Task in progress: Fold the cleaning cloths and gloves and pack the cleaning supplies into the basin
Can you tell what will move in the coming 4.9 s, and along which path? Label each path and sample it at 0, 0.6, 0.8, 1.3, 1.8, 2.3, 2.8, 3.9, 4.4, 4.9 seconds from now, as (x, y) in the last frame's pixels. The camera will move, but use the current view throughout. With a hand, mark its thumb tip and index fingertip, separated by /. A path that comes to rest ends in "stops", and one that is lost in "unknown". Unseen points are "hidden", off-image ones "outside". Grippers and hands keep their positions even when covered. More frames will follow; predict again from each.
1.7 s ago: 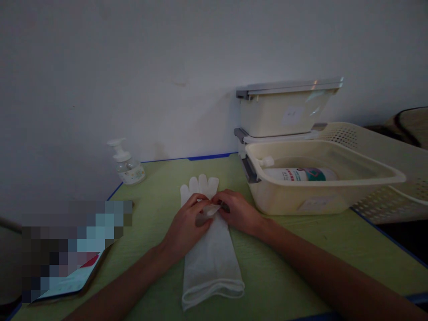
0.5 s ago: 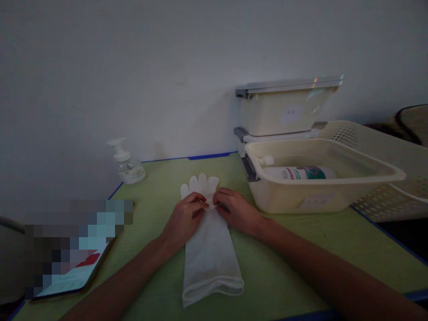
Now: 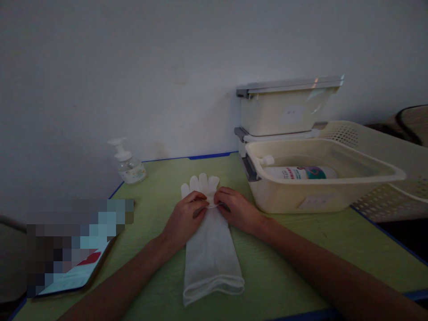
pair of white rubber gloves: (210, 238) (211, 238) (211, 238) (208, 234) (209, 233) (208, 226) (208, 230) (210, 268) (197, 263) (201, 238)
left hand: (203, 206)/(212, 207) (203, 206)/(210, 210) (203, 207)/(210, 211) (204, 207)/(211, 210) (204, 206)/(210, 210) (204, 207)/(210, 210) (205, 207)/(210, 210) (210, 257)/(213, 261) (214, 253)/(215, 262) (188, 240)/(199, 228)
right hand: (222, 205)/(216, 209) (224, 203)/(218, 208) (224, 206)/(218, 209) outside/(192, 295) (217, 303)/(198, 291) (201, 271)/(206, 273) (199, 274)/(204, 275) unknown

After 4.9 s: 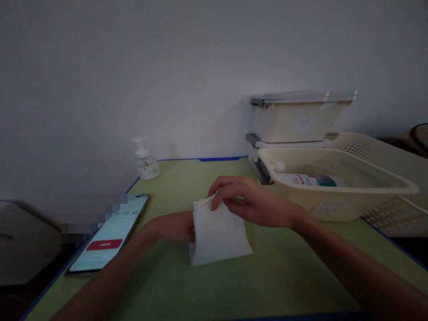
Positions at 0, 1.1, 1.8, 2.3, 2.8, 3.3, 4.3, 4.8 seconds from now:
pair of white rubber gloves: (218, 234) (215, 230) (212, 227) (215, 229) (221, 229) (219, 231) (220, 232) (204, 225)
left hand: (203, 236)/(213, 225) (201, 209)/(203, 205) (196, 198)/(199, 194) (208, 204)/(214, 197) (221, 210)/(222, 204) (225, 220)/(224, 201) (225, 221)/(226, 202) unknown
right hand: (227, 200)/(213, 215) (220, 201)/(212, 199) (217, 198)/(214, 197) (215, 198)/(214, 199) (221, 188)/(218, 185) (243, 222)/(239, 213) (240, 233)/(235, 237) (223, 205)/(220, 206)

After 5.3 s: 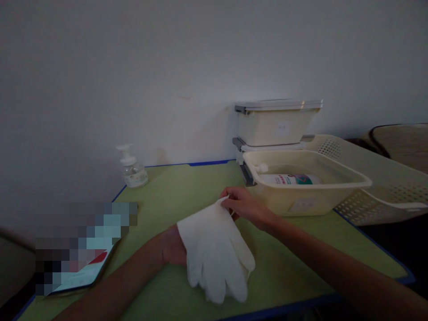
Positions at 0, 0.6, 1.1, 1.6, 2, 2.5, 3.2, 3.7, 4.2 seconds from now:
pair of white rubber gloves: (215, 247) (214, 230) (211, 220) (211, 223) (210, 223) (212, 220) (212, 219) (213, 223) (212, 224)
right hand: (224, 204)/(223, 203) (229, 201)/(226, 199) (224, 204)/(223, 189) (227, 205)/(223, 191) (219, 222)/(222, 223) (224, 246)/(220, 242) (231, 235)/(222, 234) (229, 246)/(232, 250) (231, 243)/(223, 244)

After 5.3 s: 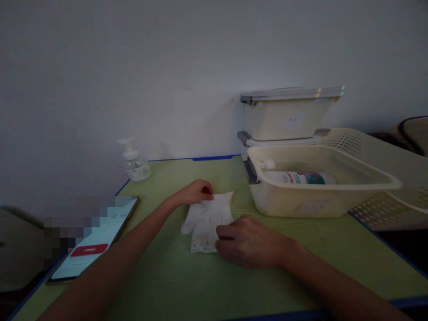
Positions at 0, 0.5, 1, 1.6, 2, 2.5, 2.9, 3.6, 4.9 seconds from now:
left hand: (213, 197)/(211, 198) (213, 196)/(210, 197) (212, 194)/(210, 197) (211, 194)/(212, 194) (227, 218)/(233, 201) (224, 228)/(229, 200) (238, 237)/(233, 204) (231, 238)/(230, 196) (197, 197)/(194, 195)
right hand: (222, 247)/(229, 251) (223, 246)/(227, 250) (223, 242)/(227, 246) (225, 247)/(231, 252) (223, 246)/(228, 252) (227, 243)/(224, 245) (230, 206)/(224, 207) (202, 211)/(205, 193) (199, 232)/(197, 201)

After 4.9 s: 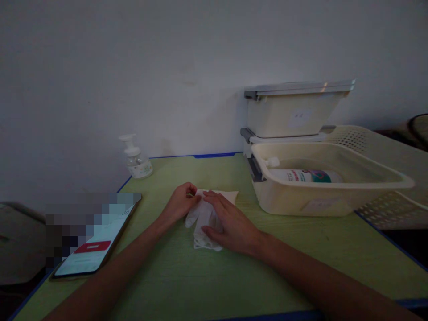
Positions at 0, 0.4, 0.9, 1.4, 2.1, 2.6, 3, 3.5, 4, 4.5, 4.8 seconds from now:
left hand: (201, 195)/(197, 193) (200, 196)/(196, 188) (199, 202)/(196, 191) (197, 212)/(200, 195) (204, 202)/(206, 192) (199, 194)/(202, 187) (199, 199)/(203, 193) (201, 202)/(207, 199) stops
right hand: (204, 230)/(201, 198) (201, 247)/(194, 207) (200, 243)/(199, 216) (201, 243)/(201, 219) (204, 233)/(205, 217) (209, 217)/(207, 210) (213, 216)/(209, 210) (212, 216)/(209, 211) (213, 217)/(209, 207) (213, 216)/(209, 212) (213, 216)/(208, 211)

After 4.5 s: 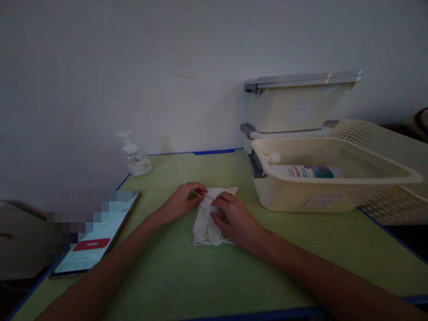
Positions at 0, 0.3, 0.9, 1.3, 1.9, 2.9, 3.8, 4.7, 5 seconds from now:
pair of white rubber gloves: (213, 216) (214, 216) (214, 216) (214, 216) (214, 216) (214, 216) (212, 211) (212, 206) (214, 206)
left hand: (202, 197)/(207, 194) (203, 197)/(206, 194) (203, 195)/(206, 195) (203, 196)/(206, 195) (207, 197)/(208, 196) (202, 199)/(204, 187) (201, 197)/(203, 178) (205, 203)/(209, 190) (204, 210)/(209, 205)
right hand: (212, 213)/(209, 209) (212, 213)/(208, 208) (213, 212)/(207, 207) (214, 211)/(210, 214) (217, 205)/(209, 203) (210, 218)/(207, 220) (206, 235)/(202, 221) (208, 247)/(200, 218) (209, 247)/(198, 217)

